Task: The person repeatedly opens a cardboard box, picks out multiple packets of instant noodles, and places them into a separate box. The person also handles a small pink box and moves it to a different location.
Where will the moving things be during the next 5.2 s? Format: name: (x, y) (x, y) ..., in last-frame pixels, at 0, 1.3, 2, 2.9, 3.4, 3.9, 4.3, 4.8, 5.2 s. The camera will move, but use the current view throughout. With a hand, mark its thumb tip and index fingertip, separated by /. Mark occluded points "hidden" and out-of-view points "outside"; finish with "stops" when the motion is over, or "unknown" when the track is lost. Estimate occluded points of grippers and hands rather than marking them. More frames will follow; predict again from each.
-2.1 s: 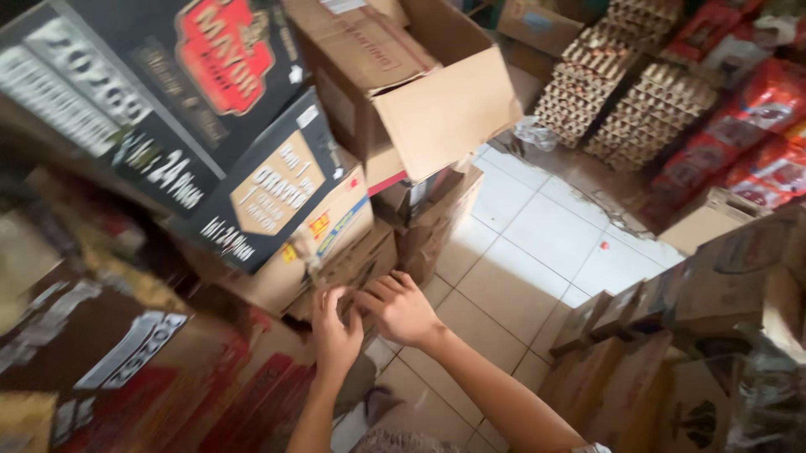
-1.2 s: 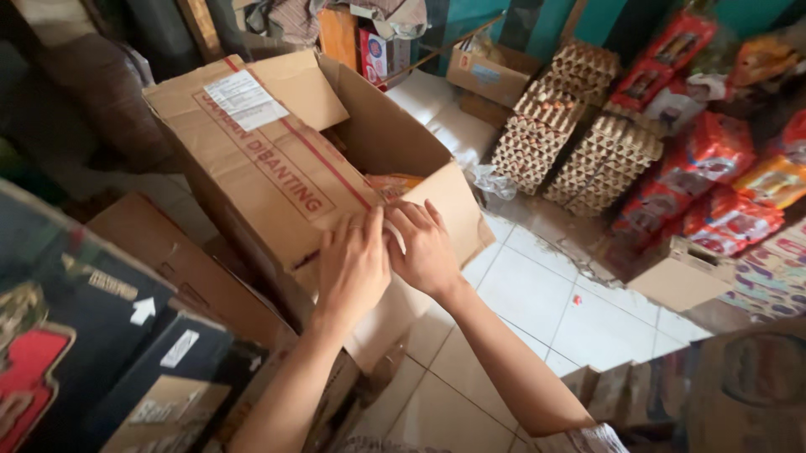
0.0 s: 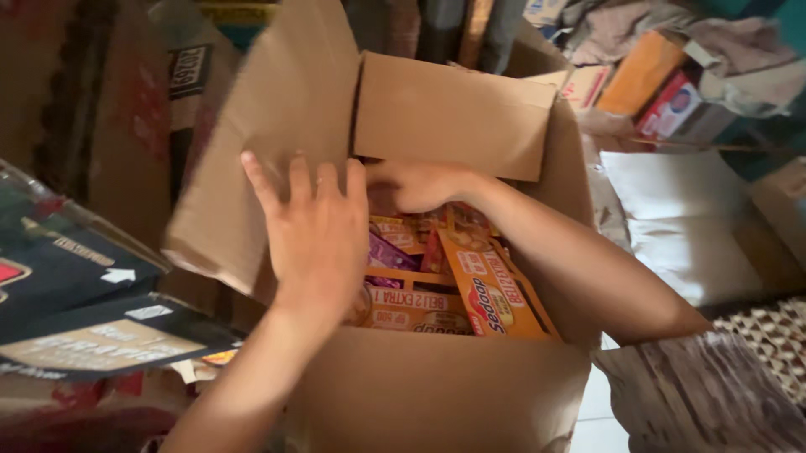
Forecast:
large brown cardboard box: (435, 252) (411, 227) (415, 231) (438, 235) stops
long Sedaap sachet strip bundle: hidden hidden hidden (471, 251) (448, 234) (422, 198) (407, 138) (409, 142) (373, 132)
orange Sedaap hanger card: hidden hidden hidden (527, 200) (467, 160) (462, 82) outside (496, 176) (518, 110)
short Sedaap sachet strip: hidden hidden hidden hidden (503, 204) (511, 176) (519, 153) (472, 248) (494, 215)
left hand: (341, 207)/(338, 175) (368, 154)/(365, 139) (360, 148)/(359, 134) (408, 151)/(396, 79) (460, 170)/(463, 143) (396, 84)/(404, 85) (414, 87)/(398, 82) (390, 75)/(403, 68) (333, 43)/(348, 45)
right hand: (381, 206)/(348, 195) (423, 145)/(419, 139) (394, 160)/(392, 158) (541, 247)/(538, 249) (482, 143)/(462, 143) (491, 86)/(520, 73) outside/(586, 12) (481, 139)/(493, 140) (521, 94)/(559, 99)

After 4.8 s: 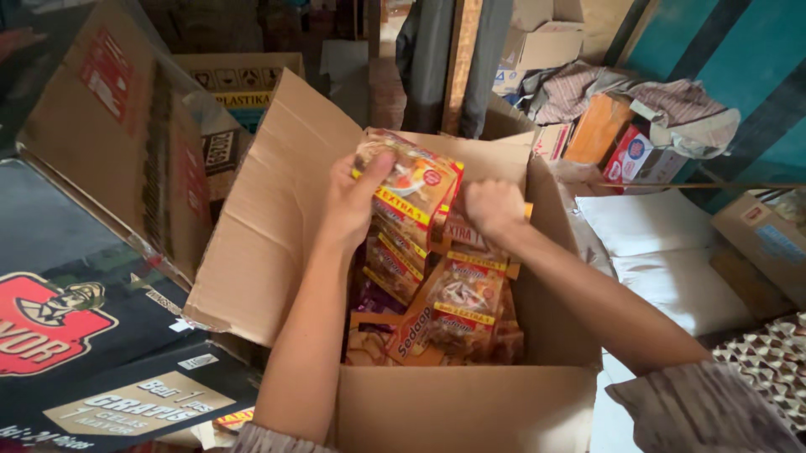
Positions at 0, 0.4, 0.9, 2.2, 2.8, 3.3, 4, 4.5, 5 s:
long Sedaap sachet strip bundle: (405, 208) (374, 201) (414, 240) (407, 259) (364, 197) (322, 234) (305, 255) (310, 252) (324, 251)
orange Sedaap hanger card: (481, 233) (495, 174) (533, 83) (473, 219) (509, 289) (495, 357) (457, 335) stops
short Sedaap sachet strip: (466, 302) (484, 269) (509, 227) (453, 299) hidden hidden hidden hidden hidden
left hand: (388, 154)/(397, 147) (340, 131)/(351, 131) (426, 179)/(426, 177) (410, 176)/(415, 176) (244, 142)/(266, 129) (180, 169)/(252, 124) (169, 176)/(246, 144) (192, 171)/(268, 146) (225, 176)/(292, 157)
right hand: (466, 201)/(476, 201) (497, 162)/(530, 165) (544, 59)/(588, 39) (458, 195)/(460, 175) (504, 278)/(504, 263) (473, 356)/(462, 341) (389, 268)/(380, 253) (389, 276)/(379, 259) (444, 193)/(457, 201)

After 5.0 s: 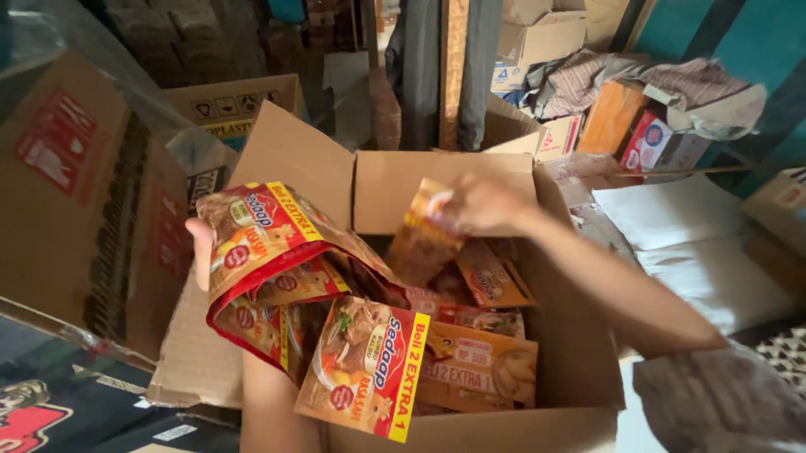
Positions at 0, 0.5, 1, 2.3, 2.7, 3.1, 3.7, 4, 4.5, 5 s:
long Sedaap sachet strip bundle: (302, 296) (365, 271) (396, 250) (355, 270) outside outside outside outside outside outside
loose Sedaap sachet strip: (426, 237) (436, 83) hidden hidden hidden hidden hidden hidden hidden hidden
left hand: (187, 229)/(260, 199) (320, 187)/(328, 189) (392, 209)/(392, 189) (189, 304)/(115, 206) outside outside outside outside outside outside
right hand: (437, 212)/(453, 218) (539, 0)/(546, 12) (387, 359)/(372, 306) (447, 282)/(418, 288) (255, 423)/(211, 430) outside outside outside outside outside

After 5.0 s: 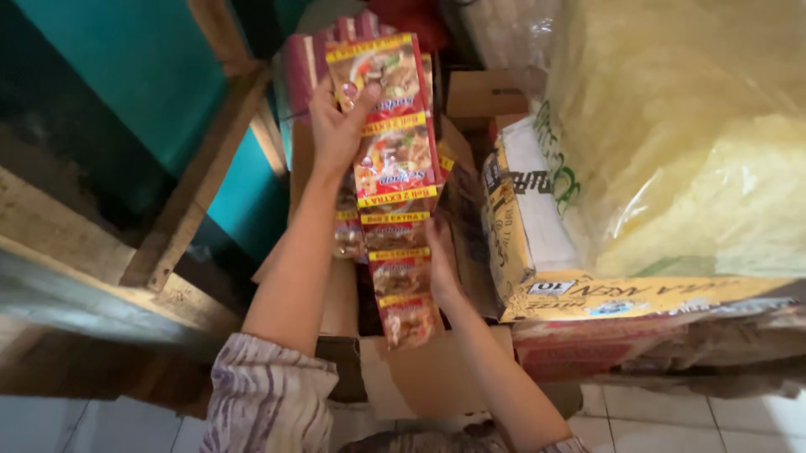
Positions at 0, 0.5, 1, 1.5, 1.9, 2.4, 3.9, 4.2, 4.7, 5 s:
long Sedaap sachet strip bundle: (394, 182) (406, 237) (410, 226) (412, 221) (404, 222) (385, 236) hidden hidden hidden hidden
left hand: (377, 90)/(368, 73) (406, 206)/(395, 188) (397, 261)/(372, 205) (401, 262)/(368, 221) (414, 292)/(392, 271) (486, 370)/(483, 338) outside outside outside outside
right hand: (427, 221)/(438, 210) (435, 292)/(462, 269) (392, 310)/(416, 271) (401, 302)/(409, 265) (418, 327)/(420, 308) (497, 390)/(486, 369) outside outside outside outside

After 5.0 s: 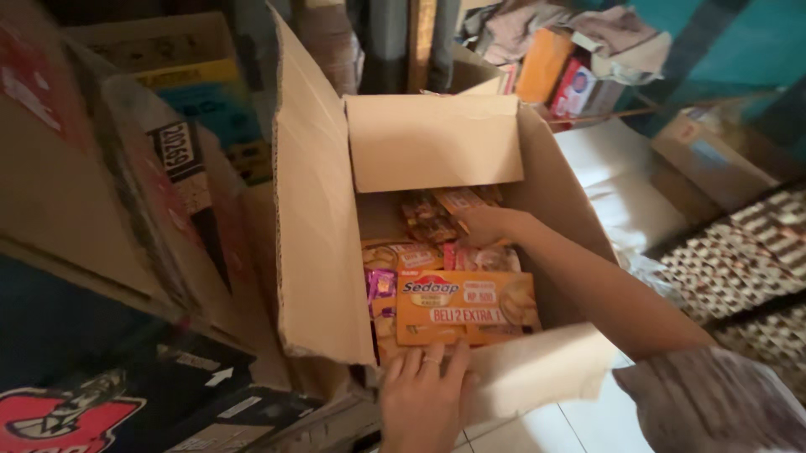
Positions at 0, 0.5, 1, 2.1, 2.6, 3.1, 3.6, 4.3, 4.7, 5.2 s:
folded red-edged sachet strips: (479, 258) (479, 258) (479, 258) (474, 263) (468, 260) (475, 254) (490, 187) (413, 197) (400, 190) (400, 182)
orange Sedaap hanger card: (463, 205) (471, 215) (446, 215) (440, 239) stops
left hand: (474, 382)/(462, 343) (469, 357)/(446, 316) (431, 296)/(423, 255) (396, 292)/(384, 251) (395, 294)/(383, 244) (407, 266)/(381, 231) (472, 208)/(414, 171) (414, 200)/(396, 192) (401, 200)/(380, 205) (400, 204)/(383, 207)
right hand: (452, 246)/(448, 207) (449, 239)/(455, 241) (481, 217)/(437, 200) (472, 267)/(467, 262) (469, 271)/(464, 246) (472, 260)/(467, 254) (521, 162)/(505, 125) (467, 185)/(440, 183) (465, 256)/(468, 255) (464, 271)/(471, 269)

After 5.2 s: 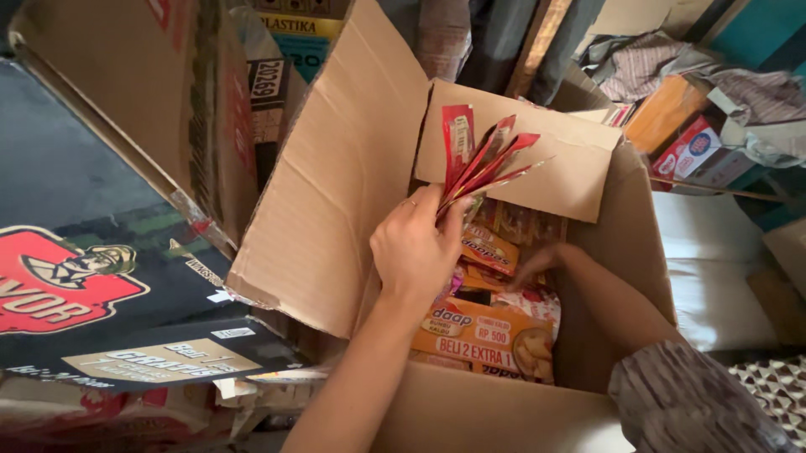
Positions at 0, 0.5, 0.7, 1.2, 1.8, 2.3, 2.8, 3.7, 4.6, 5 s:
folded red-edged sachet strips: (472, 176) (457, 194) (442, 202) (452, 200) (470, 208) (442, 245) (438, 261) (440, 257) (449, 258) (447, 254)
orange Sedaap hanger card: (485, 249) (517, 281) (561, 285) (589, 272) (557, 224) (528, 198) (490, 193) (510, 181) (473, 187) (465, 184)
yellow and red Sedaap sachet strip: hidden (577, 283) (620, 296) (619, 298) (538, 247) (558, 209) (496, 182) (504, 223) (609, 254) (737, 286)
left hand: (464, 199)/(446, 196) (457, 193)/(434, 197) (440, 189)/(421, 188) (443, 193)/(411, 155) (478, 245)/(483, 184) (453, 211)/(453, 185) (435, 205)/(436, 192) (441, 200)/(438, 201) (441, 189)/(437, 192) (444, 187)/(431, 198)
right hand: (504, 294)/(512, 295) (541, 284)/(531, 285) (573, 265)/(564, 269) (646, 232)/(591, 232) (559, 181)/(507, 185) (581, 224)/(542, 213) (505, 217)/(537, 175) (486, 212)/(501, 186) (640, 279)/(621, 249) (764, 300)/(759, 276)

